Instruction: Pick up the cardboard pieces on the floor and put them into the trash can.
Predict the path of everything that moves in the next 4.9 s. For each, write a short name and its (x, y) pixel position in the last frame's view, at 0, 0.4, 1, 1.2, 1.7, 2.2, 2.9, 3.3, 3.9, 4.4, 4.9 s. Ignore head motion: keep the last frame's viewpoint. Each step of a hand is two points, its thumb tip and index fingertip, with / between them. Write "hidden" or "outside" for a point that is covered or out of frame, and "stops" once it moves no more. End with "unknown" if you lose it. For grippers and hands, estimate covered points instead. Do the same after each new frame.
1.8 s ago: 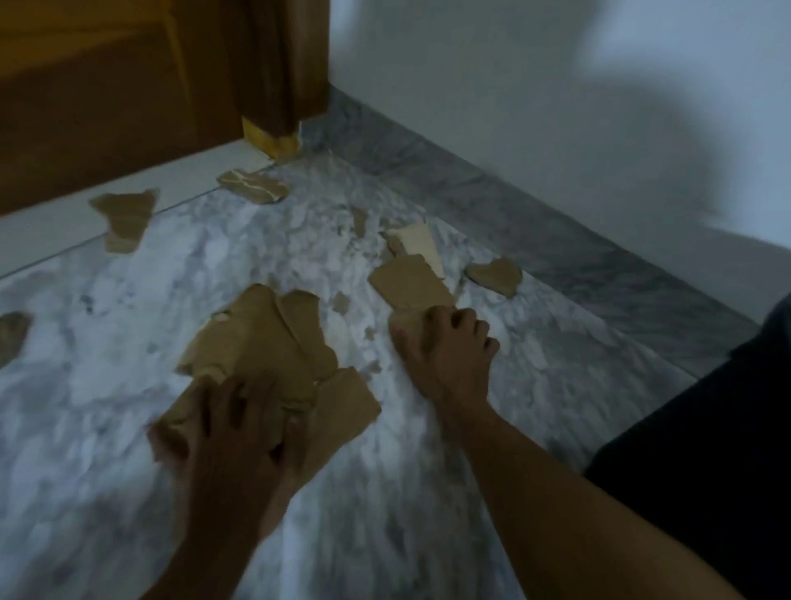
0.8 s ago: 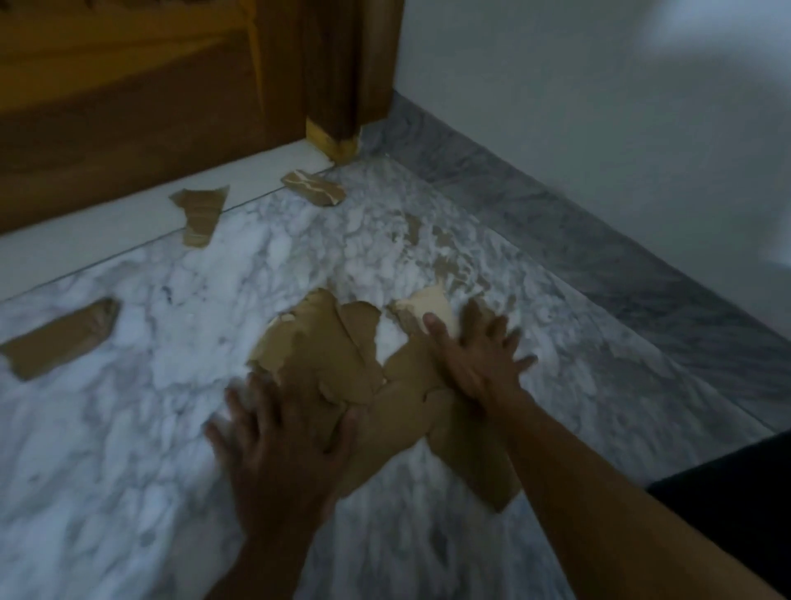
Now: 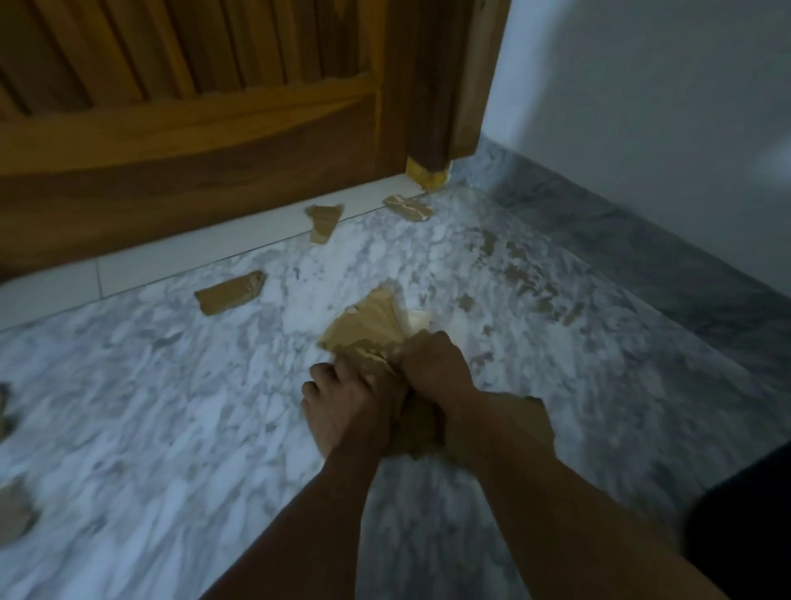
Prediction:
bunch of torn cardboard pieces: (383, 353) (397, 351) hidden hidden outside hidden hidden hidden hidden hidden hidden
small handful of cardboard strips: hidden hidden (415, 395) (415, 395) (415, 395) (393, 354) (281, 282) (301, 242) (312, 236) (317, 258) (313, 268)
small handful of cardboard scraps: hidden (488, 463) (488, 463) (488, 463) (476, 462) (464, 462) (391, 291) (384, 251) (393, 238) (390, 250) (396, 257)
left hand: (365, 375)/(344, 381) (393, 333)/(355, 335) unknown
right hand: (390, 347)/(410, 357) (426, 350)/(441, 339) unknown

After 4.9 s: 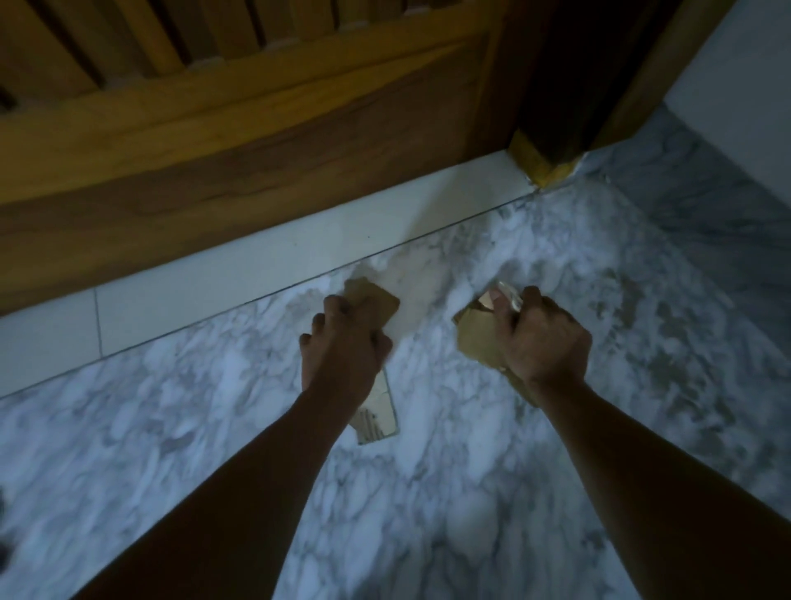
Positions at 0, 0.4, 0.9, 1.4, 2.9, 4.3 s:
small handful of cardboard strips: (366, 340) (359, 380) (351, 394) (368, 416) hidden hidden
small handful of cardboard scraps: (488, 334) (508, 384) (485, 410) (477, 408) hidden hidden
left hand: (381, 335)/(383, 301) (370, 375)/(359, 342) (356, 383)/(338, 360) (381, 406)/(360, 390) unknown
right hand: (500, 290)/(529, 310) (528, 336)/(554, 363) (461, 386)/(531, 349) (463, 373)/(519, 368) unknown

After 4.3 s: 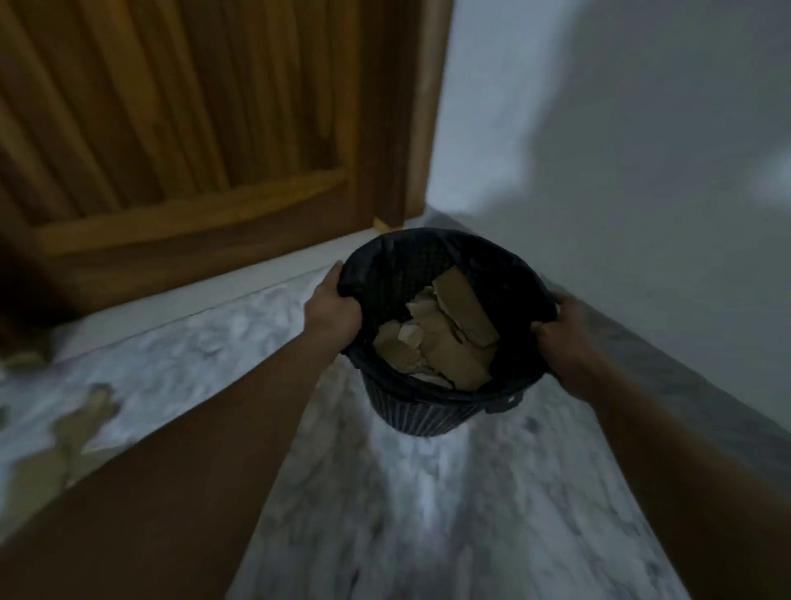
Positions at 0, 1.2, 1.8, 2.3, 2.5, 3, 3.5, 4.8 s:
black plastic trash can: (439, 334) (269, 345) (264, 395) stops
stack of torn cardboard pieces: hidden outside outside outside outside outside outside (101, 328)
left hand: (349, 296)/(339, 262) outside outside outside outside outside outside (123, 335)/(69, 288)
right hand: (536, 328)/(535, 304) (148, 294)/(177, 252) (3, 471)/(58, 405) outside outside outside outside (167, 303)/(144, 255)

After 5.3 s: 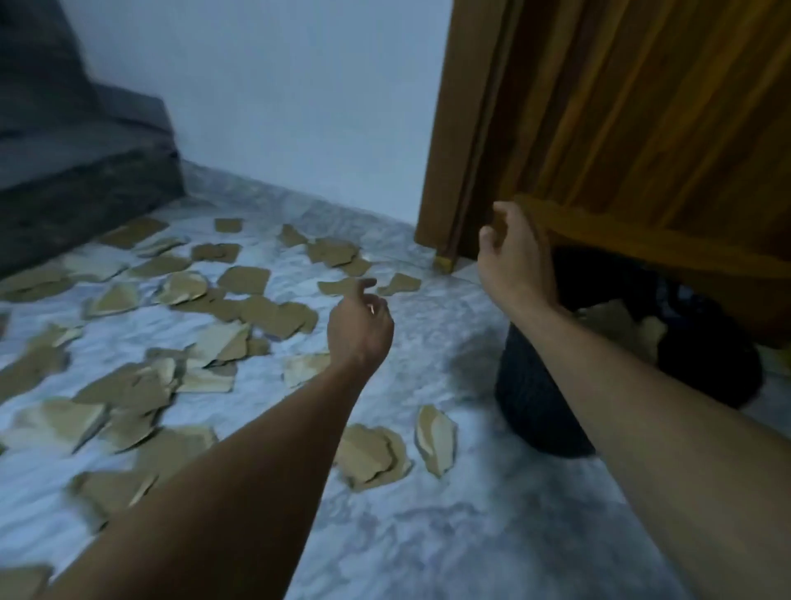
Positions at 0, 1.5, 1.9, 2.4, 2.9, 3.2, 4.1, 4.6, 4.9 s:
bunch of pale and brown cardboard pieces: (198, 365) (169, 363) (161, 365) (153, 368) (287, 273) (495, 190) (624, 316) hidden hidden
bundle of torn cardboard pieces: hidden hidden hidden hidden (149, 387) (149, 387) (149, 387) (149, 387) (143, 414)
left hand: (378, 296)/(375, 279) (161, 385)/(103, 364) (125, 365)/(62, 377) (135, 368)/(104, 346) (275, 264)/(245, 236) (486, 184)/(451, 143) (445, 245)/(444, 230) (0, 506)/outside outside
right hand: (491, 221)/(498, 199) (218, 314)/(252, 303) (199, 321)/(233, 311) (166, 353)/(184, 335) (306, 251)/(331, 221) (522, 170)/(555, 138) (536, 214)/(552, 199) (215, 371)/(255, 341) (150, 428)/(224, 377)

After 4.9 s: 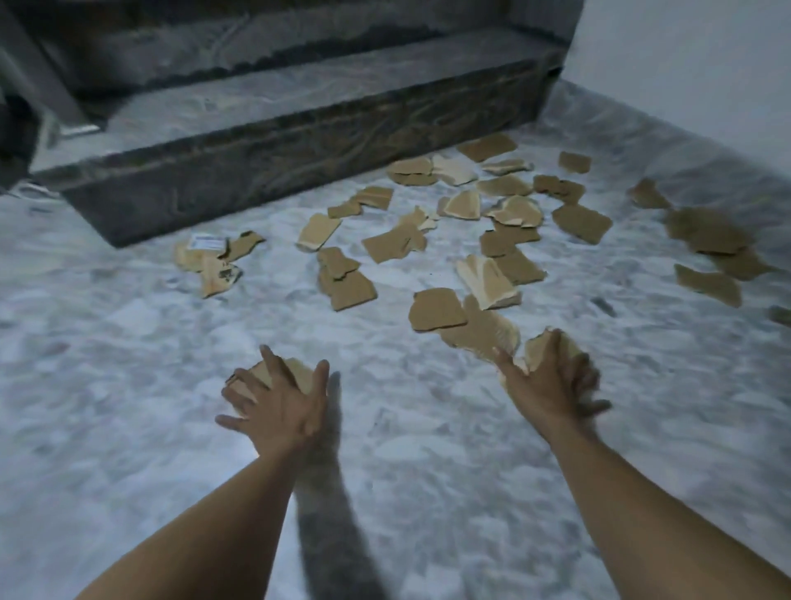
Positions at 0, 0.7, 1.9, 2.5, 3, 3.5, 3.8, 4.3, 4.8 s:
bundle of torn cardboard pieces: (488, 328) (428, 290) (412, 339) (722, 260) outside outside stops
left hand: (324, 362)/(261, 351) (426, 289)/(391, 272) (397, 292)/(389, 303) outside/(786, 125) unknown
right hand: (493, 345)/(559, 329) (461, 275)/(489, 262) (419, 294)/(426, 297) outside unknown

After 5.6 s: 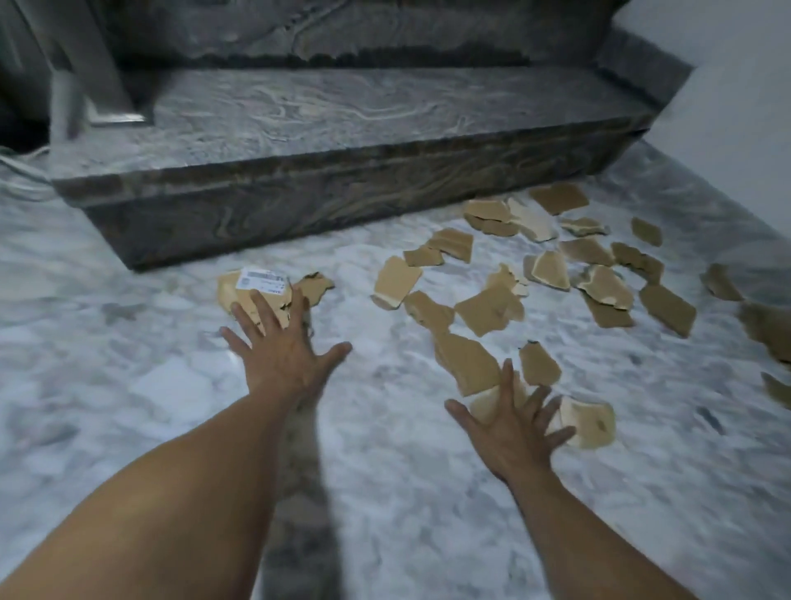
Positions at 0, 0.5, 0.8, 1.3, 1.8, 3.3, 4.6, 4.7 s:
bunch of cardboard pieces with barcode label: (269, 294) (390, 265) (457, 241) (469, 229) (465, 230) outside hidden hidden
left hand: (352, 338)/(292, 285) (406, 290)/(348, 252) (456, 277)/(401, 236) (466, 271)/(421, 239) (462, 269)/(402, 226) outside (501, 298)/(482, 230) (503, 290)/(484, 235)
right hand: (448, 399)/(512, 359) (435, 305)/(464, 300) (475, 256)/(481, 253) (480, 198)/(497, 194) (459, 252)/(479, 230) outside (524, 286)/(571, 284) (520, 277)/(563, 282)

